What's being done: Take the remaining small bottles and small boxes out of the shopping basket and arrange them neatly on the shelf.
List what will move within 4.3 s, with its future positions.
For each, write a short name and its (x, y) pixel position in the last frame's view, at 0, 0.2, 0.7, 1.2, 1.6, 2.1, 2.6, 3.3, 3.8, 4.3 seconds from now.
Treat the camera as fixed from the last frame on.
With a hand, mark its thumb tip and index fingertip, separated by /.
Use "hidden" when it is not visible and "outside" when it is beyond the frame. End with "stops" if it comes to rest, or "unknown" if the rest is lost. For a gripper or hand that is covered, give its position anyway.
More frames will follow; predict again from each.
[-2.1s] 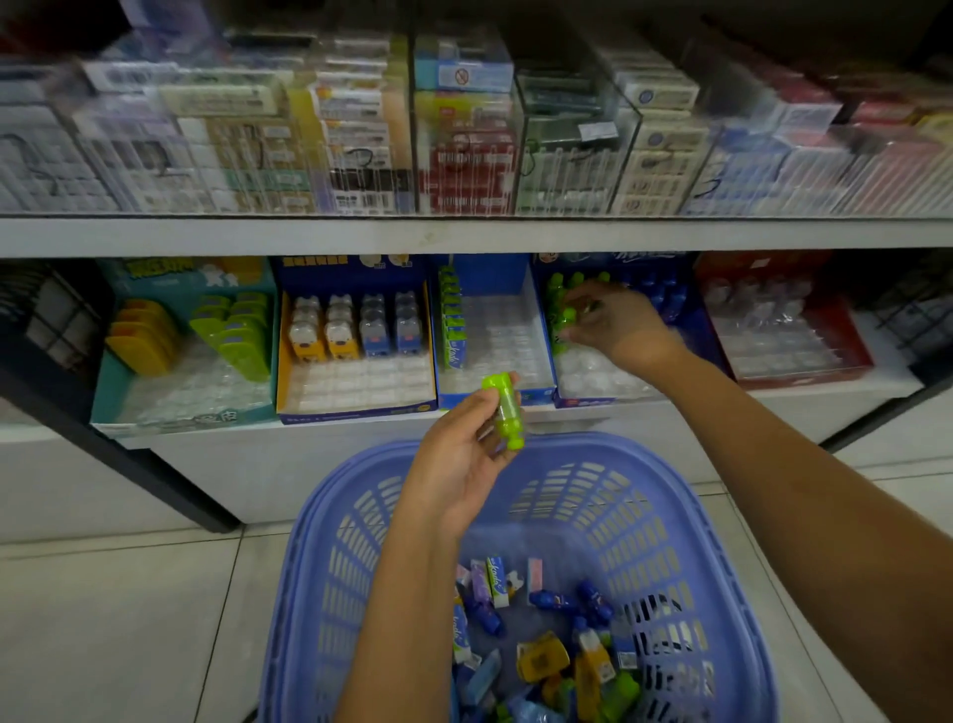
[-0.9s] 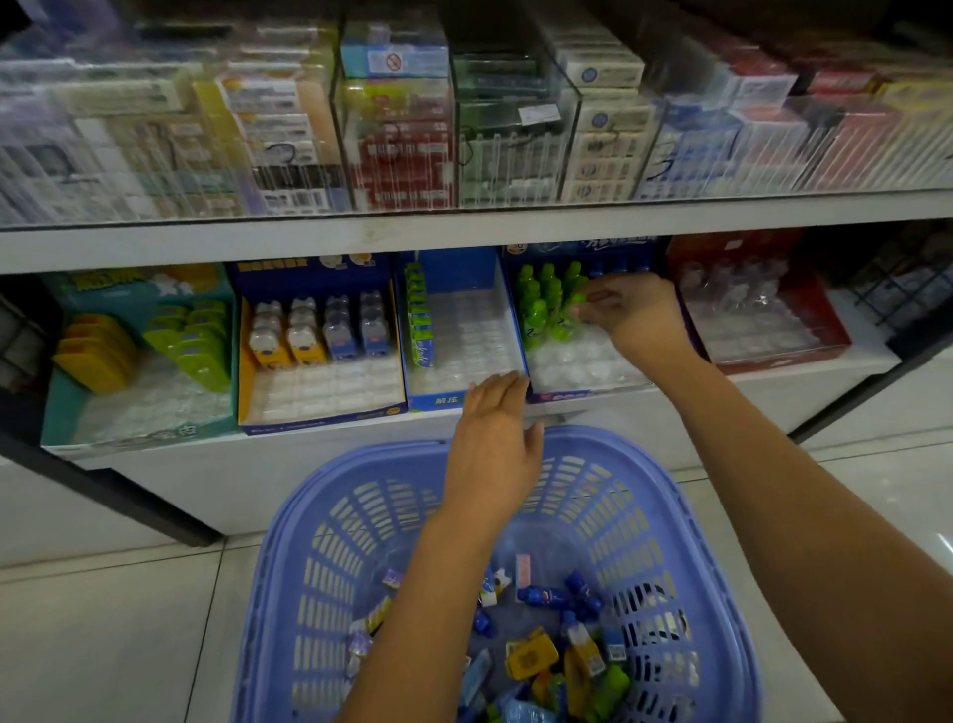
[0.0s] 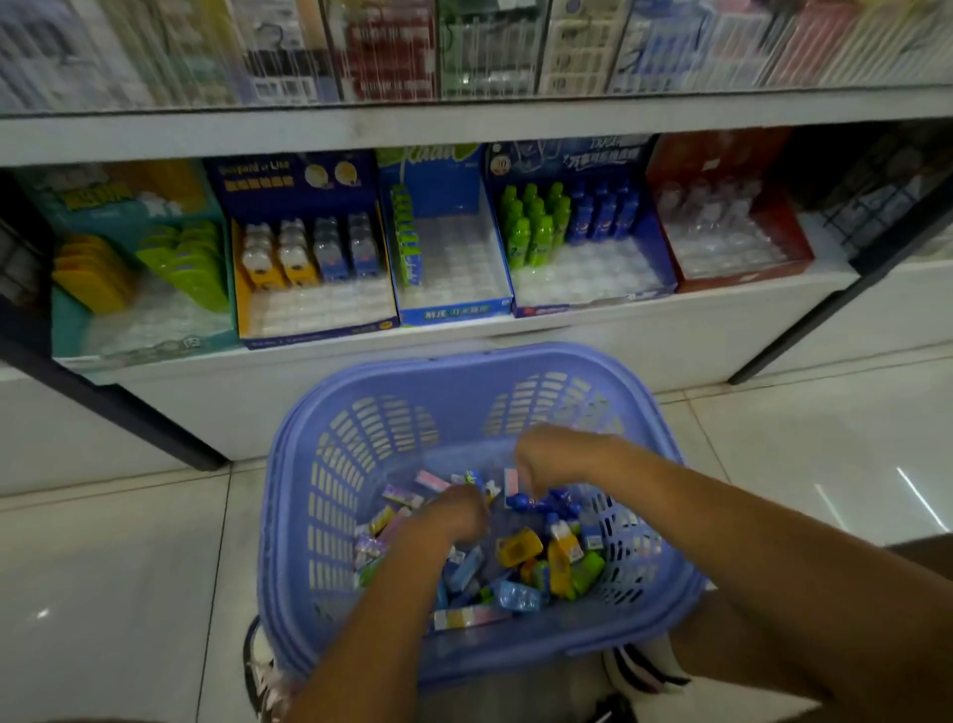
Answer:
small green bottle: (587, 572) (576, 584) (496, 483) (477, 478) (481, 499) (473, 476) (472, 413) (494, 330) (505, 336) (502, 328)
small green bottle: hidden hidden hidden hidden hidden (565, 558) (527, 401) (542, 308) (580, 221) (565, 232)
left hand: (483, 521)/(480, 519) (462, 594)/(457, 571) (511, 486)/(508, 500) (483, 466)/(480, 475) (501, 490)/(483, 495) (494, 482)/(481, 489) (505, 405)/(506, 425) (523, 325)/(537, 333) (499, 303)/(531, 319) (503, 322)/(516, 312)
right hand: (534, 490)/(540, 488) (585, 565)/(588, 560) (517, 491)/(515, 498) (581, 547)/(592, 558) (570, 551)/(562, 551) (577, 567)/(581, 548) (528, 410)/(508, 393) (563, 297)/(544, 284) (587, 214)/(590, 198) (569, 232)/(569, 215)

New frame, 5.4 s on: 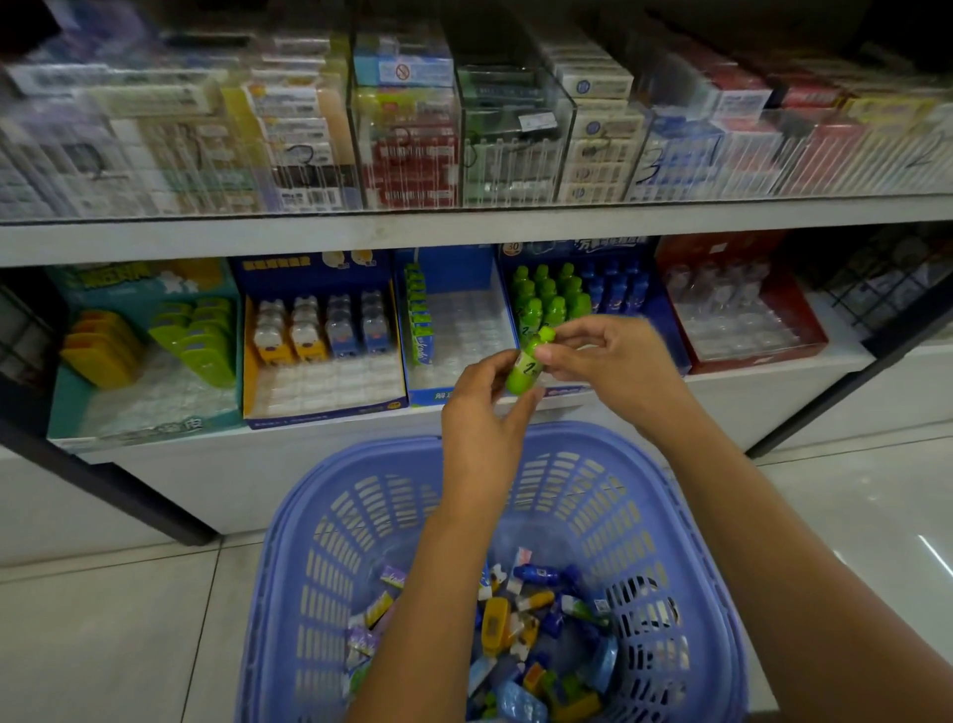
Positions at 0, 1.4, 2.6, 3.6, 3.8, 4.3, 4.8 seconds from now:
small green bottle: (529, 362) (539, 332) stops
small dark blue bottle: (538, 575) (538, 575) (538, 575) (538, 575) (504, 592) (459, 552) (500, 503)
small dark blue bottle: hidden hidden hidden hidden hidden (538, 566) (541, 461)
left hand: (540, 384)/(523, 349) (558, 418)/(545, 365) (470, 593)/(471, 589) (497, 621)/(475, 633) (509, 571)/(505, 601) (464, 531)/(471, 552) (520, 488)/(537, 492)
right hand: (535, 347)/(546, 340) (539, 339)/(548, 316) (531, 555)/(538, 554) (532, 609)/(538, 618) (502, 604)/(490, 583) (544, 592)/(538, 555) (546, 494)/(525, 455)

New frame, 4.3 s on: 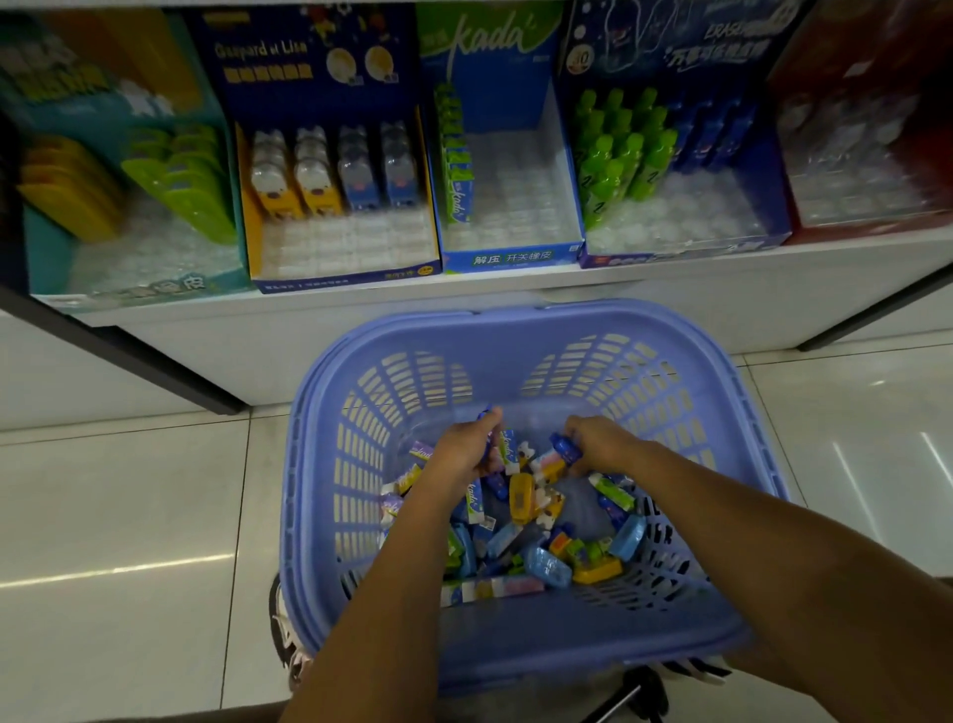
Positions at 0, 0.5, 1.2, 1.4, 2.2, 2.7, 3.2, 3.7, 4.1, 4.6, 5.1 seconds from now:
small dark blue bottle: (488, 432) (544, 386) (648, 221) (633, 223) (638, 230) (682, 187) (704, 162) (723, 157) stops
small dark blue bottle: (566, 447) (596, 342) (743, 144) (688, 159) stops
small blue and green box: (612, 492) (612, 492) (612, 492) (612, 492) (612, 492) (612, 492) (612, 492) (612, 492) (612, 492) (576, 469) (558, 410)
small blue and green box: hidden hidden hidden hidden hidden hidden hidden hidden (483, 504) (472, 490) (470, 410)
left hand: (496, 413)/(503, 433) (569, 370)/(586, 375) (697, 211)/(698, 230) (680, 213)/(678, 241) (647, 214)/(692, 217) (690, 163)/(712, 176) (698, 284)/(693, 217) (690, 285)/(691, 240) (481, 516)/(477, 495) (464, 491)/(456, 484) (490, 463)/(476, 478)
right hand: (572, 472)/(567, 438) (597, 377)/(577, 334) (747, 139)/(756, 112) (690, 154)/(688, 122) (693, 164)/(694, 125) (711, 169)/(699, 137) (720, 162)/(710, 128) (718, 176)/(733, 138) (606, 486)/(610, 476) (593, 477)/(598, 486) (569, 409)/(558, 409)

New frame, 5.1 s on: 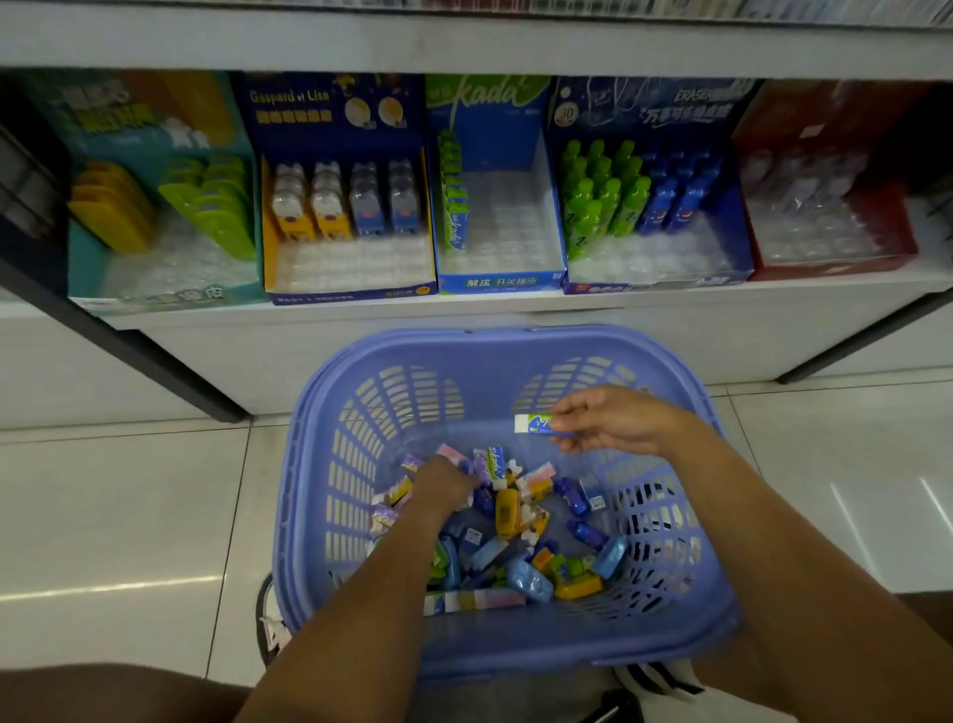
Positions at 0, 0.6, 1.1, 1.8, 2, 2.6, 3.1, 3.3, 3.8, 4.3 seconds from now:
small blue and green box: (542, 425) (510, 153) (472, 135) (474, 154) (472, 144) stops
small blue and green box: (460, 426) (459, 280) (466, 259) (465, 254) (469, 239) (478, 145) (474, 164) stops
small yellow and white carton: hidden hidden hidden hidden hidden hidden hidden hidden (536, 489) (523, 467)
left hand: (478, 477)/(464, 492) (471, 283)/(462, 292) (473, 256)/(466, 250) (470, 253)/(454, 242) (474, 244)/(455, 222) (522, 305)/(495, 244) (519, 302)/(497, 243) (519, 303)/(500, 247) (480, 513)/(480, 500) (504, 462)/(496, 468)
right hand: (552, 425)/(542, 424) (526, 147)/(523, 129) (479, 122)/(486, 125) (484, 137)/(479, 135) (465, 183)/(466, 188) (484, 133)/(487, 133) (482, 153)/(486, 146) (492, 149)/(488, 141) (546, 470)/(538, 458) (536, 469)/(535, 466)

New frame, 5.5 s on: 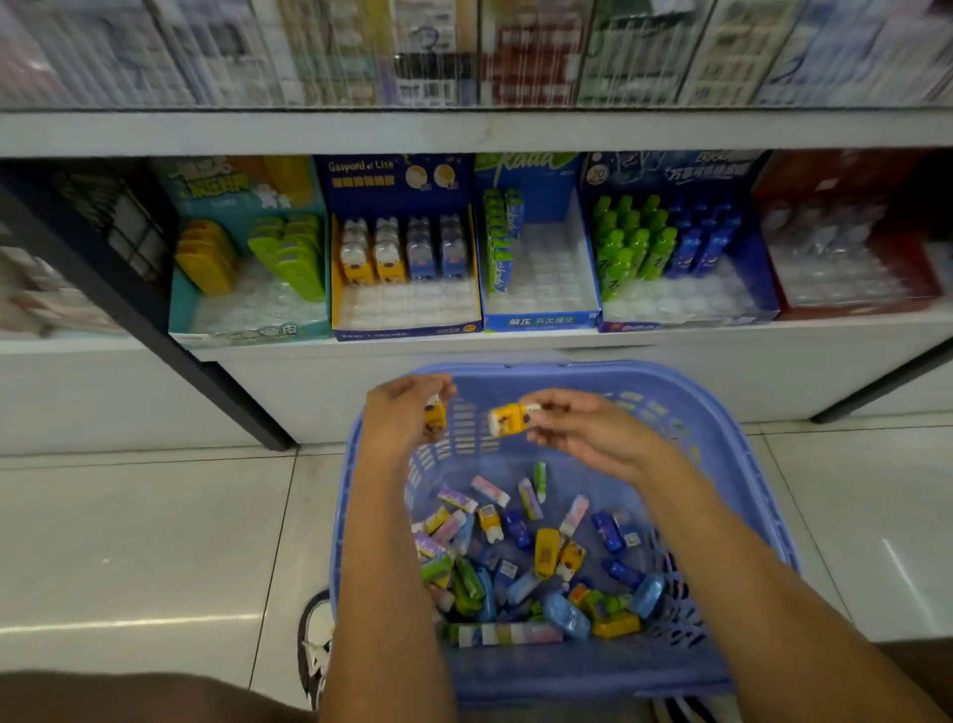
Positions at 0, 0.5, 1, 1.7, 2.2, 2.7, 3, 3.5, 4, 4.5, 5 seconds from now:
small yellow and white carton: (514, 419) (360, 271) stops
small yellow and white carton: (435, 414) (338, 349) (347, 344) (355, 328) (392, 267) stops
small yellow and white carton: (570, 561) (570, 561) (570, 561) (570, 561) (570, 561) (570, 561) (570, 561) (574, 535) (579, 508) (479, 317) (352, 285)
flat yellow case: (546, 550) (546, 550) (546, 550) (546, 550) (546, 550) (546, 550) (546, 550) (555, 549) (504, 476) (428, 368) (321, 345)
left hand: (440, 378)/(456, 385) (332, 329)/(348, 337) (351, 344)/(345, 333) (354, 331)/(342, 314) (413, 344)/(391, 309) (410, 333)/(404, 307) (467, 426)/(463, 448) (554, 541)/(528, 487) (549, 496)/(534, 526) (402, 352)/(414, 375) (293, 348)/(304, 354)
right hand: (532, 417)/(519, 403) (361, 267)/(364, 251) (352, 267)/(360, 254) (351, 253)/(346, 241) (387, 267)/(386, 245) (386, 275)/(390, 250) (529, 475)/(521, 471) (560, 551)/(574, 527) (575, 513)/(592, 519) (473, 319)/(473, 293) (355, 295)/(347, 264)

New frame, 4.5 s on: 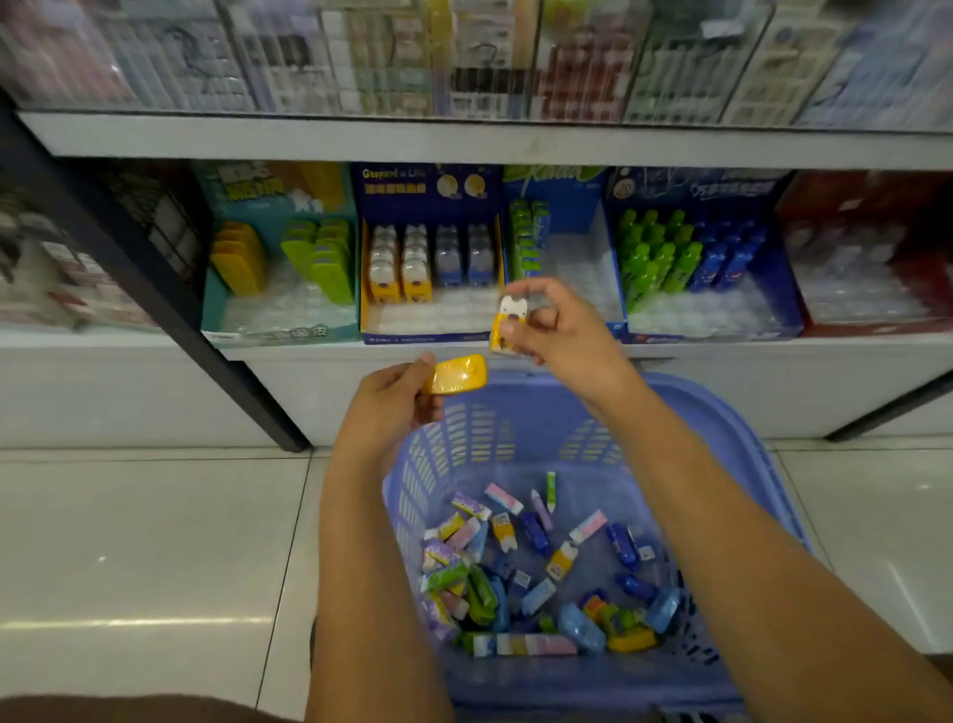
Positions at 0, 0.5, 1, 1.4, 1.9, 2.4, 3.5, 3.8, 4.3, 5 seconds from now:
small yellow and white carton: (509, 325) (380, 290) stops
flat yellow case: (456, 374) (345, 347) (320, 327) (246, 269) (228, 281) stops
small yellow and white carton: (561, 561) (561, 561) (561, 561) (561, 561) (561, 561) (561, 561) (561, 561) (562, 531) (570, 407) (414, 291)
small yellow and white carton: (503, 531) (503, 531) (503, 531) (503, 531) (503, 531) (503, 531) hidden hidden (515, 436) (382, 352)
left hand: (430, 357)/(441, 381) (324, 350)/(334, 356) (307, 343)/(305, 334) (248, 323)/(232, 304) (267, 348)/(252, 317) (267, 345)/(251, 316) (510, 530)/(510, 507) (506, 534)/(502, 504) (518, 421)/(522, 437) (360, 329)/(394, 340)
right hand: (503, 327)/(504, 301) (385, 299)/(377, 269) (377, 282)/(377, 270) (259, 266)/(252, 236) (238, 276)/(233, 262) (238, 278)/(236, 264) (570, 555)/(557, 545) (558, 531)/(577, 543) (581, 393)/(567, 400) (412, 291)/(412, 279)

